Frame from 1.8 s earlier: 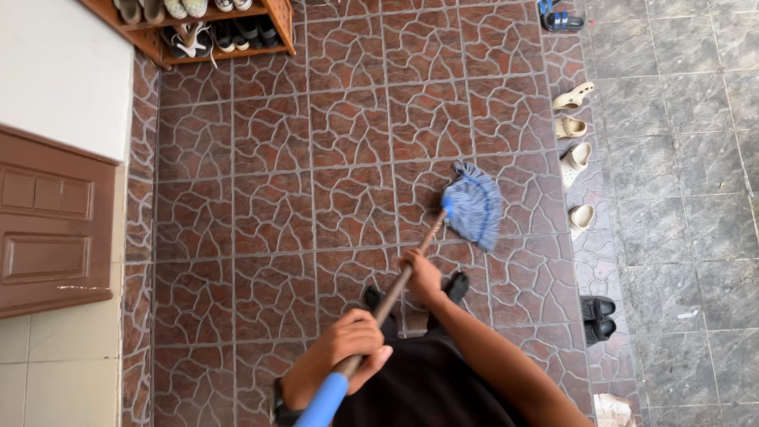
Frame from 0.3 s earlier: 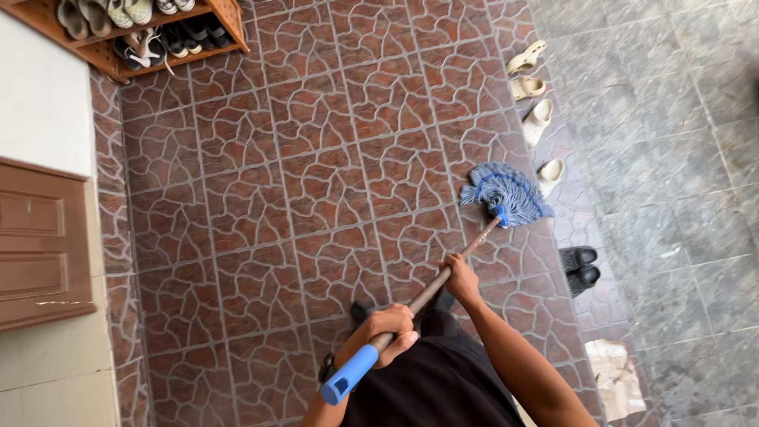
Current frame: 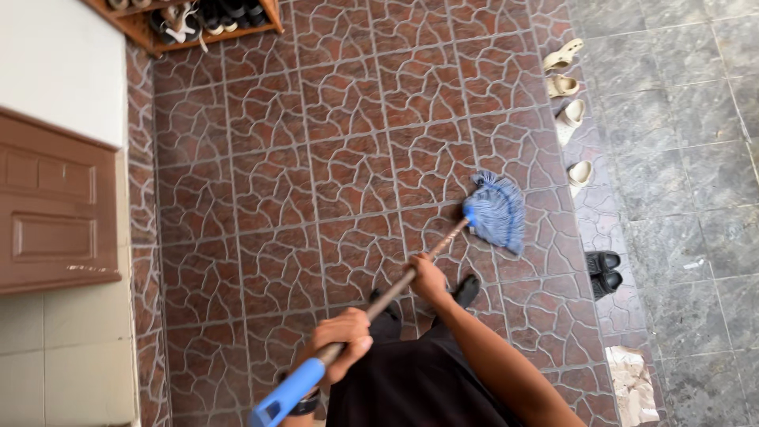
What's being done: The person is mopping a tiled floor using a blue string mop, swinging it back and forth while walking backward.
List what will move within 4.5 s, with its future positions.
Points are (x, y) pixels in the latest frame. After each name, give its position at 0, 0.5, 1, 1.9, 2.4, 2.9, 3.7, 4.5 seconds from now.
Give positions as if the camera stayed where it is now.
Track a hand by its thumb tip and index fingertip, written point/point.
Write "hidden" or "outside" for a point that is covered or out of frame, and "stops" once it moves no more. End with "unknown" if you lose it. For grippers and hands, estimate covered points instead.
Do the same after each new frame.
blue string mop with brown handle: (432, 255) (346, 316) (455, 316) (380, 372) outside (471, 405) (415, 368) (494, 364)
left hand: (366, 340)/(357, 346) outside outside outside outside outside outside outside
right hand: (406, 269)/(409, 268) (325, 334)/(337, 331) (422, 319)/(425, 315) (356, 358)/(360, 354) (307, 412)/(317, 408) (430, 385)/(432, 378) (371, 350)/(381, 353) (446, 344)/(450, 342)

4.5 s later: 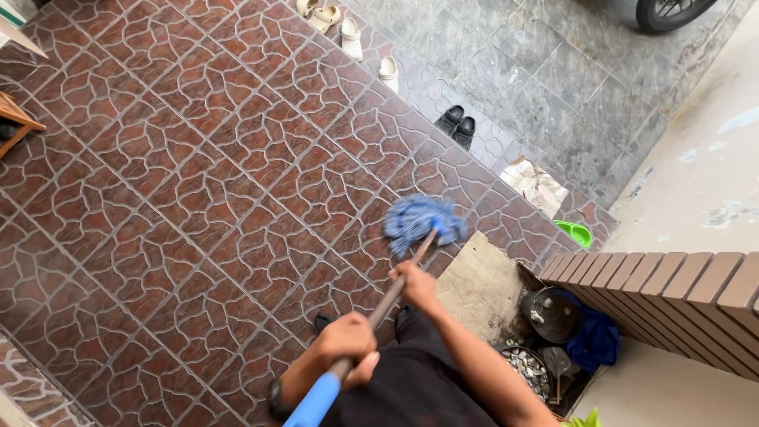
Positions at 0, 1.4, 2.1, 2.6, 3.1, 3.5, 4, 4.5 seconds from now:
blue string mop with brown handle: (416, 257) (301, 398) (441, 236) (369, 319) (249, 421) (264, 352) (338, 219) (342, 190)
left hand: (378, 356)/(364, 362) outside (459, 346)/(448, 351) outside outside outside (326, 318)/(326, 324) (336, 280)/(324, 293)
right hand: (392, 274)/(396, 271) (301, 401)/(311, 393) (428, 250)/(433, 244) (374, 326)/(370, 322) outside/(282, 413) (281, 375)/(286, 363) (349, 247)/(346, 241) (355, 215)/(353, 211)

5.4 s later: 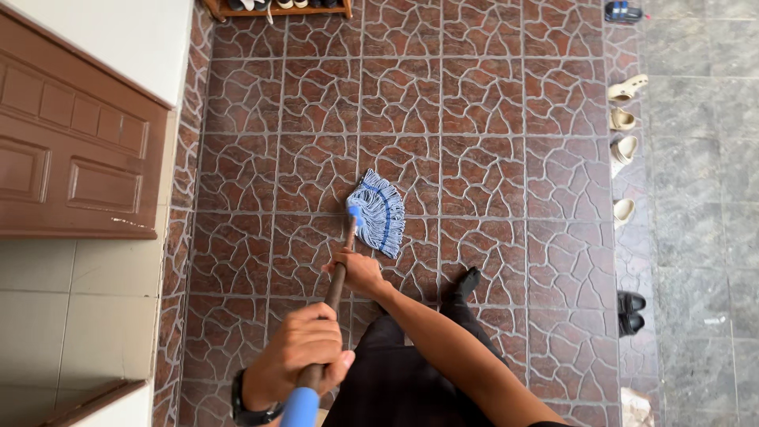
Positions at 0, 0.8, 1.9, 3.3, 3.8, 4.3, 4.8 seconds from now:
blue string mop with brown handle: (349, 246) (559, 193) (369, 124) (554, 82) (418, 55) (371, 24) (478, 38)
left hand: (352, 352)/(323, 366) (516, 232)/(504, 231) (377, 165)/(357, 170) (515, 81)/(498, 79) (372, 19)/(362, 22) (403, 12)/(379, 13) (466, 9)/(444, 20)
right hand: (323, 270)/(335, 268) (511, 222)/(512, 219) (346, 167)/(356, 174) (516, 132)/(523, 131) (392, 118)/(397, 118) (348, 91)/(360, 96) (443, 103)/(444, 103)

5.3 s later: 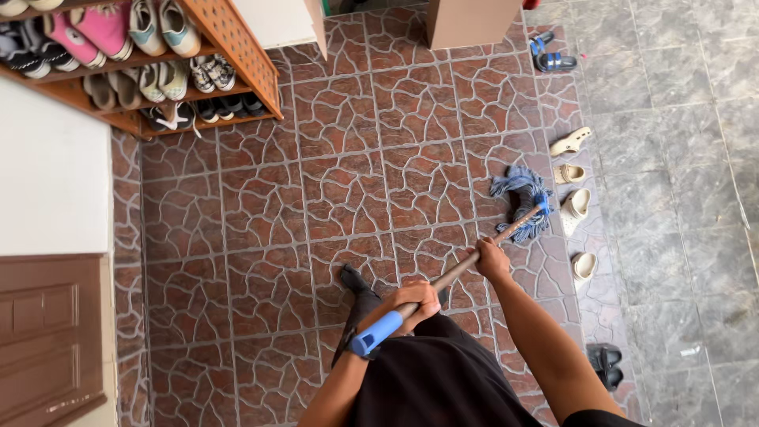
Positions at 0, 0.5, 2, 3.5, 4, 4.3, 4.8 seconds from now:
blue string mop with brown handle: (498, 240) (347, 232) (469, 176) (298, 121) (442, 103) (478, 100) (342, 70)
left hand: (436, 310)/(420, 311) (267, 323)/(253, 333) (417, 224)/(409, 226) (263, 185)/(235, 193) (384, 137)/(368, 140) (412, 122)/(396, 123) (259, 72)/(242, 77)
right hand: (464, 248)/(473, 246) (336, 257)/(337, 248) (441, 207)/(446, 206) (286, 178)/(299, 176) (414, 150)/(414, 149) (442, 143)/(449, 144) (323, 127)/(331, 129)

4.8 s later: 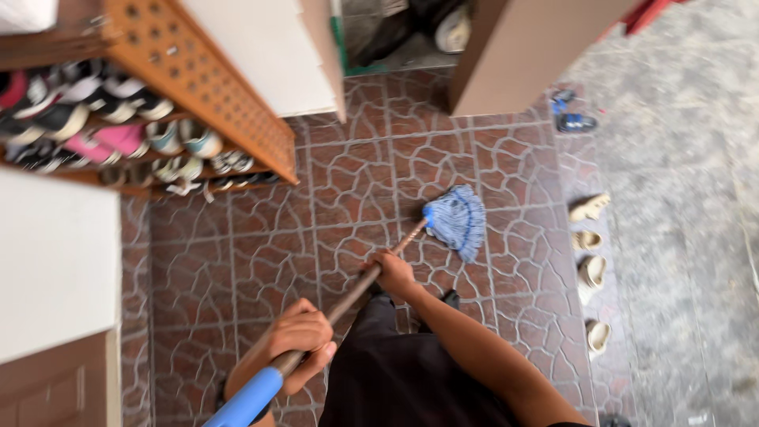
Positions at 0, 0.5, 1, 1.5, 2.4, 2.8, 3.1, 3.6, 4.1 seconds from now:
blue string mop with brown handle: (396, 250) (302, 246) (397, 201) (501, 175) (325, 138) (303, 137) (367, 133) (484, 121) (493, 132)
left hand: (330, 346)/(313, 357) (303, 363)/(274, 381) (383, 298)/(357, 306) (454, 222)/(437, 227) (271, 183)/(252, 199) (315, 197)/(286, 207) (369, 189)/(337, 196) (467, 168)/(450, 168) (445, 167)/(432, 163)
right hand: (365, 268)/(372, 268) (291, 279)/(307, 273) (368, 241)/(380, 237) (463, 207)/(466, 207) (310, 184)/(317, 180) (294, 190)/(306, 188) (347, 187)/(358, 186) (444, 167)/(450, 165) (458, 171)/(463, 171)

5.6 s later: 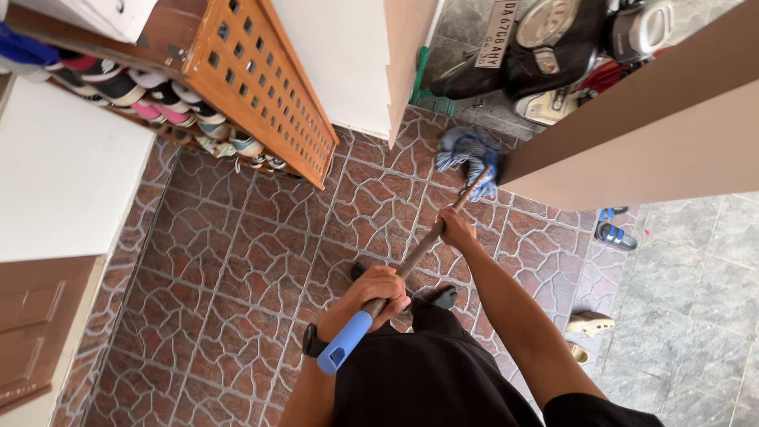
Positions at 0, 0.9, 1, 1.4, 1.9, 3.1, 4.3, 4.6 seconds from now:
blue string mop with brown handle: (457, 206) (301, 292) (315, 298) (414, 336) (482, 382) outside outside outside
left hand: (409, 302)/(397, 294) outside outside outside outside outside outside outside
right hand: (430, 226)/(436, 220) (276, 309)/(295, 307) (288, 315)/(306, 313) (378, 332)/(390, 328) (446, 354)/(452, 356) (277, 421)/(296, 414) outside outside

